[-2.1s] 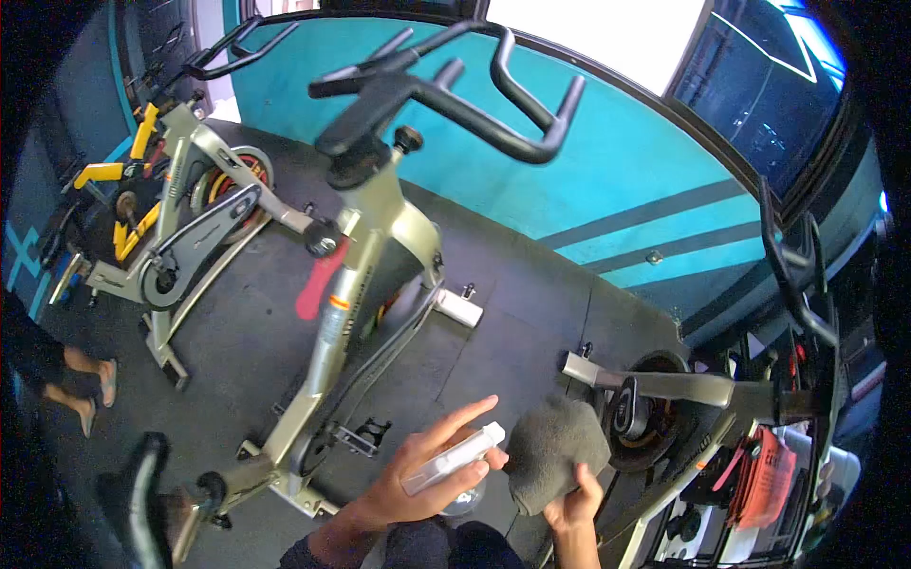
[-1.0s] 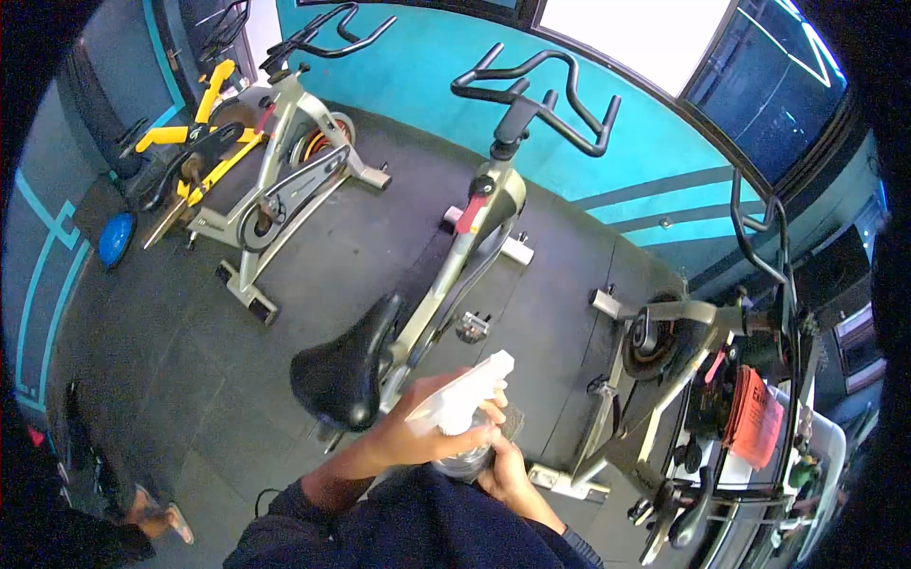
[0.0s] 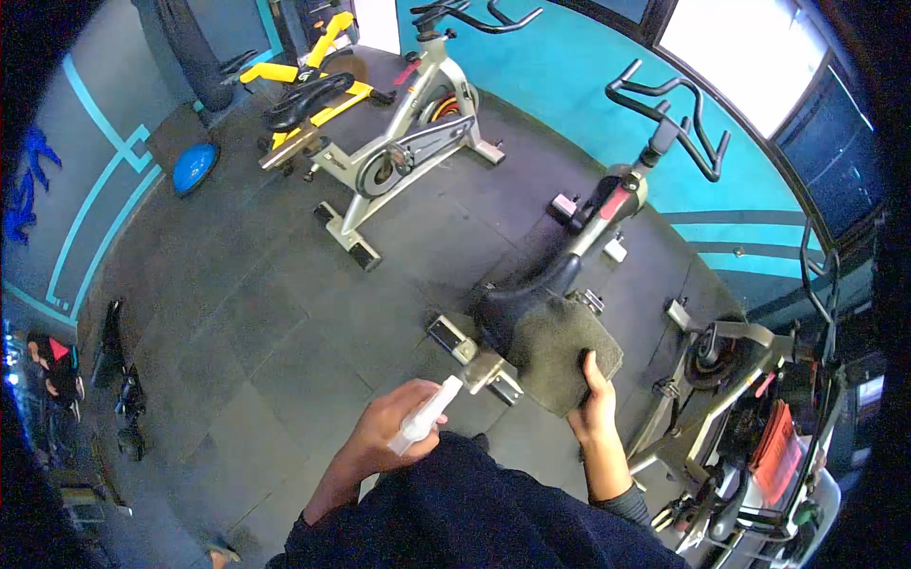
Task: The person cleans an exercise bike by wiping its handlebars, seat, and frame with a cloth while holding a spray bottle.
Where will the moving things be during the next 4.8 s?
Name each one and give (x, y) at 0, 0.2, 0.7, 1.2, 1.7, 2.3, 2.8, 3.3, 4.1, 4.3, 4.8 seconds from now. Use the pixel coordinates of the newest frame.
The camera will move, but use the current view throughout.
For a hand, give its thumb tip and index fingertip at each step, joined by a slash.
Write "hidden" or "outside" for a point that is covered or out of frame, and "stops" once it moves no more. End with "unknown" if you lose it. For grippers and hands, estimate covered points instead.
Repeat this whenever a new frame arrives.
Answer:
clear spray bottle with white nozzle: (424, 420) (374, 371) (300, 225) (353, 111) (396, 53) (422, 31) (418, 23) (417, 26) (421, 23) (425, 23) (446, 18)
gray cleaning cloth: (562, 353) (510, 324) (460, 233) (492, 113) (519, 48) (538, 21) outside (435, 12) (436, 13) (443, 12) outside
left hand: (435, 429)/(445, 396) (386, 384)/(394, 349) (306, 233)/(315, 209) (368, 115)/(369, 104) (405, 53)/(405, 45) (428, 29)/(427, 20) (425, 23)/(422, 17) (425, 26)/(420, 20) (427, 23)/(423, 18) (431, 23)/(427, 18) (452, 18)/(445, 14)
right hand: (591, 352)/(574, 340) (540, 319)/(523, 308) (493, 223)/(475, 215) (535, 104)/(513, 95) (558, 44)/(532, 36) (567, 15)/(550, 12) outside (431, 12)/(431, 7) (438, 14)/(434, 10) (451, 14)/(444, 10) outside

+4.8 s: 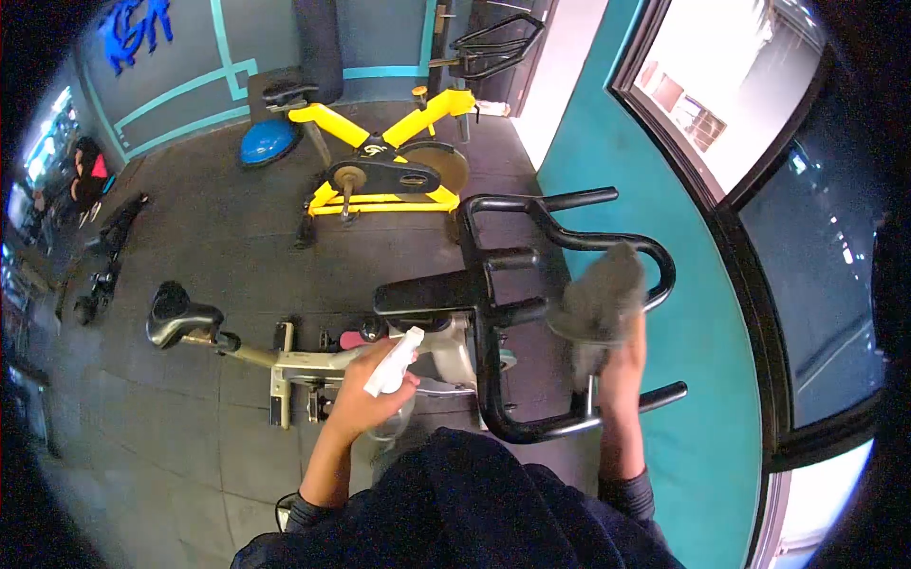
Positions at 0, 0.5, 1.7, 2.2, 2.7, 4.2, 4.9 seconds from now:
clear spray bottle with white nozzle: (393, 381) (426, 431) (416, 442) (458, 456) (517, 481) (558, 500) (555, 523)
gray cleaning cloth: (601, 299) (466, 290) (444, 295) (441, 300) (444, 305) (697, 290) (486, 408)
left hand: (412, 386)/(415, 356) (444, 427)/(438, 406) (433, 446)/(422, 421) (477, 454)/(462, 436) (534, 474)/(517, 463) (565, 487)/(550, 490) (562, 511)/(547, 516)
right hand: (620, 314)/(616, 282) (452, 310)/(444, 285) (454, 290)/(450, 286) (449, 291)/(448, 291) (451, 290)/(449, 291) (720, 278)/(698, 269) (500, 434)/(484, 440)

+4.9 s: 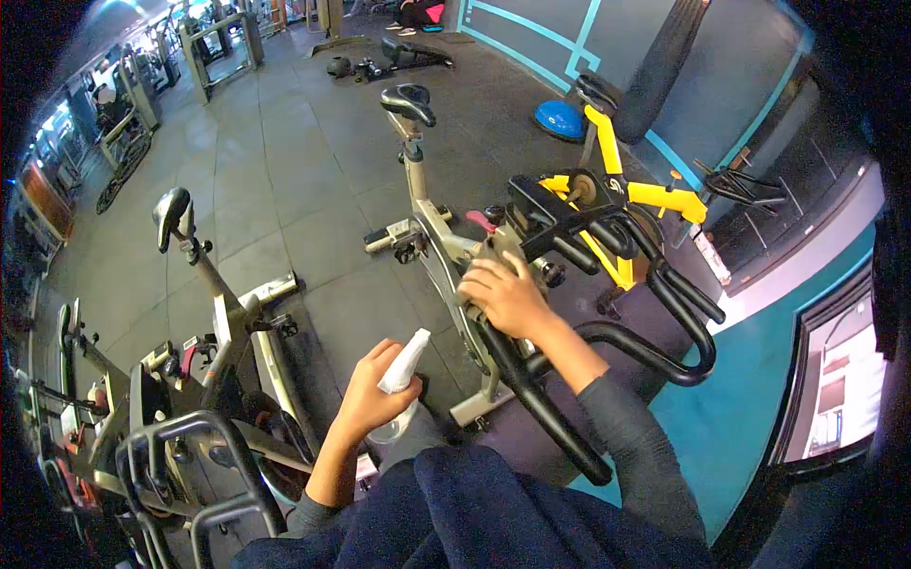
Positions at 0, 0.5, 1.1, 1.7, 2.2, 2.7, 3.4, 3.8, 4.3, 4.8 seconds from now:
clear spray bottle with white nozzle: (400, 381) (400, 387) (426, 392) (424, 371) (444, 376) (432, 379) (431, 384) (469, 371) (494, 372) (493, 386)
gray cleaning cloth: (491, 270) (509, 254) (512, 246) (485, 332) (486, 308) (488, 320) (537, 394) (727, 392) (621, 342) (649, 368)
left hand: (417, 383)/(407, 367) (418, 391)/(407, 374) (437, 400)/(432, 375) (445, 375)/(436, 358) (463, 382)/(461, 359) (452, 384)/(450, 365) (450, 393)/(448, 371) (486, 383)/(486, 364) (507, 386)/(514, 363) (510, 398)/(513, 376)
right hand: (474, 299)/(462, 287) (500, 268)/(494, 255) (496, 258)/(494, 244) (504, 359)/(483, 338) (491, 343)/(474, 315) (488, 348)/(477, 325) (543, 414)/(542, 398) (737, 400)/(746, 365) (582, 322)/(599, 320) (651, 343)/(659, 349)

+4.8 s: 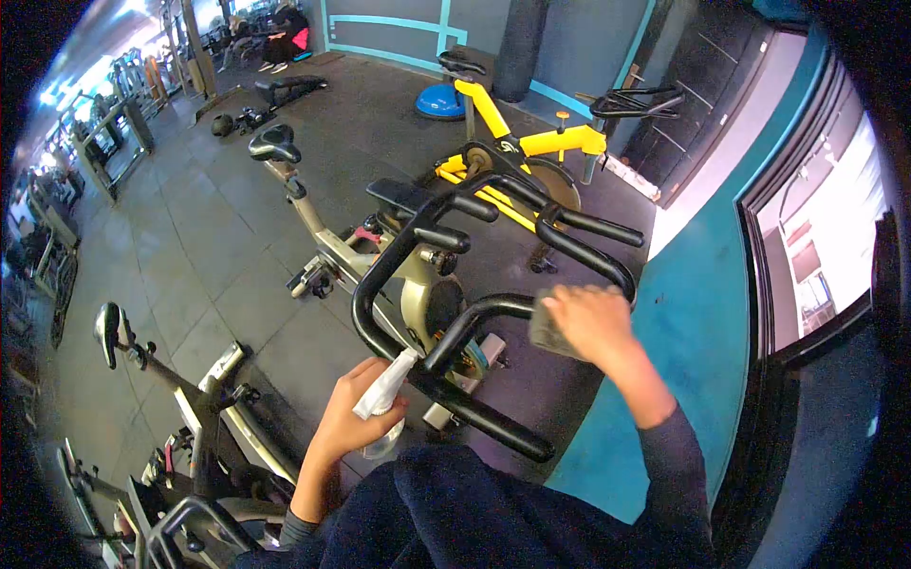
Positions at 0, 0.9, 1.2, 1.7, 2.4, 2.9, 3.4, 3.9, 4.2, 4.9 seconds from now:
clear spray bottle with white nozzle: (383, 401) (355, 433) (358, 444) (471, 481) (594, 462) (598, 426) (601, 411) (589, 399) (583, 396) (589, 368)
gray cleaning cloth: (558, 326) (519, 310) (481, 309) (609, 306) (525, 308) (608, 306) (603, 272) (531, 232) (567, 252) (536, 238)
left hand: (404, 408)/(399, 385) (372, 440)/(368, 418) (381, 449)/(373, 426) (486, 480)/(475, 453) (609, 462)/(603, 435) (611, 428)/(607, 396) (615, 413)/(607, 390) (602, 403)/(595, 370) (594, 401)/(592, 369) (602, 375)/(588, 344)
right hand: (548, 300)/(565, 302) (475, 296)/(489, 289) (454, 299)/(473, 301) (595, 329)/(591, 301) (505, 311)/(509, 281) (611, 340)/(598, 309) (619, 266)/(596, 265) (530, 214)/(514, 223) (580, 246)/(559, 252) (534, 221)/(520, 230)

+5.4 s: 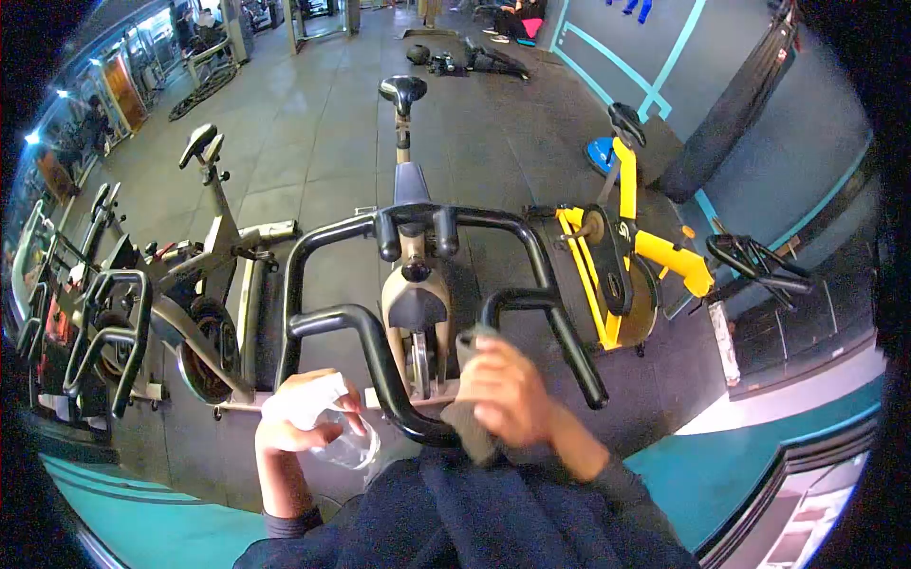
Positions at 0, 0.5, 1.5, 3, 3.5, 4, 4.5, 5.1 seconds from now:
clear spray bottle with white nozzle: (330, 418) (333, 424) (342, 442) (527, 461) (553, 428) (548, 439) stops
gray cleaning cloth: (474, 395) (485, 337) (462, 410) (670, 302) (682, 319) (572, 361) (590, 389) (567, 338)
left hand: (334, 437)/(347, 408) (338, 442)/(350, 411) (345, 457)/(363, 421) (541, 478)/(547, 448) (570, 425)/(565, 404) (564, 439)/(559, 413) stops
right hand: (473, 413)/(461, 396) (492, 326)/(467, 317) (457, 421)/(461, 397) (695, 291)/(675, 273) (708, 324)/(691, 301) (574, 353)/(556, 354) (593, 399)/(578, 396) (578, 335)/(551, 336)

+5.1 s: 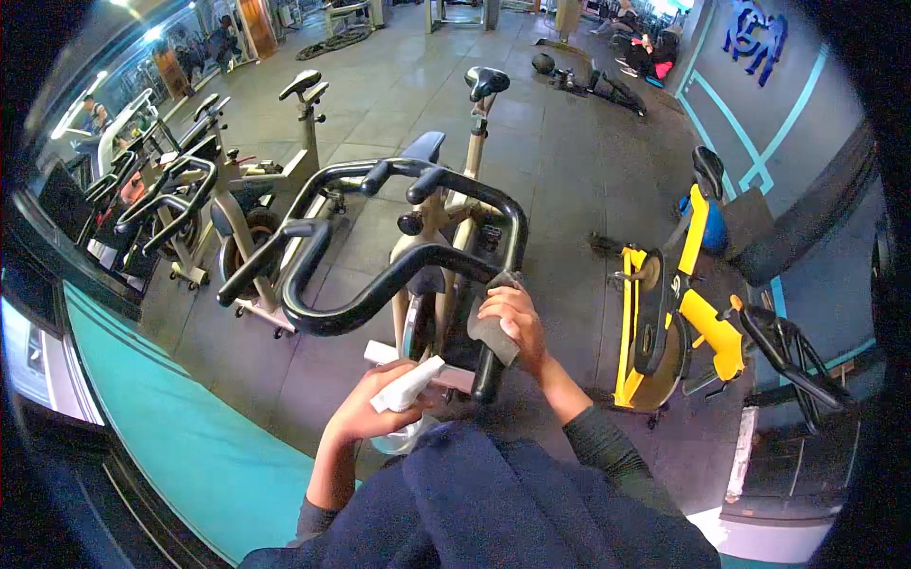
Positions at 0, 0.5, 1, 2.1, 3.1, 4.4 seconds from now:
clear spray bottle with white nozzle: (404, 401) (421, 388) (413, 387) (409, 410) (438, 381) (447, 318)
gray cleaning cloth: (495, 321) (490, 362) (493, 324) (486, 352) (583, 323) (496, 201)
left hand: (421, 413)/(430, 382) (438, 399)/(447, 374) (425, 401)/(439, 371) (429, 424)/(438, 387) (453, 398)/(466, 364) (455, 335)/(468, 310)
right hand: (503, 320)/(484, 314) (502, 367)/(472, 356) (489, 331)/(481, 329) (482, 351)/(475, 345) (616, 314)/(591, 292) (489, 177)/(490, 178)

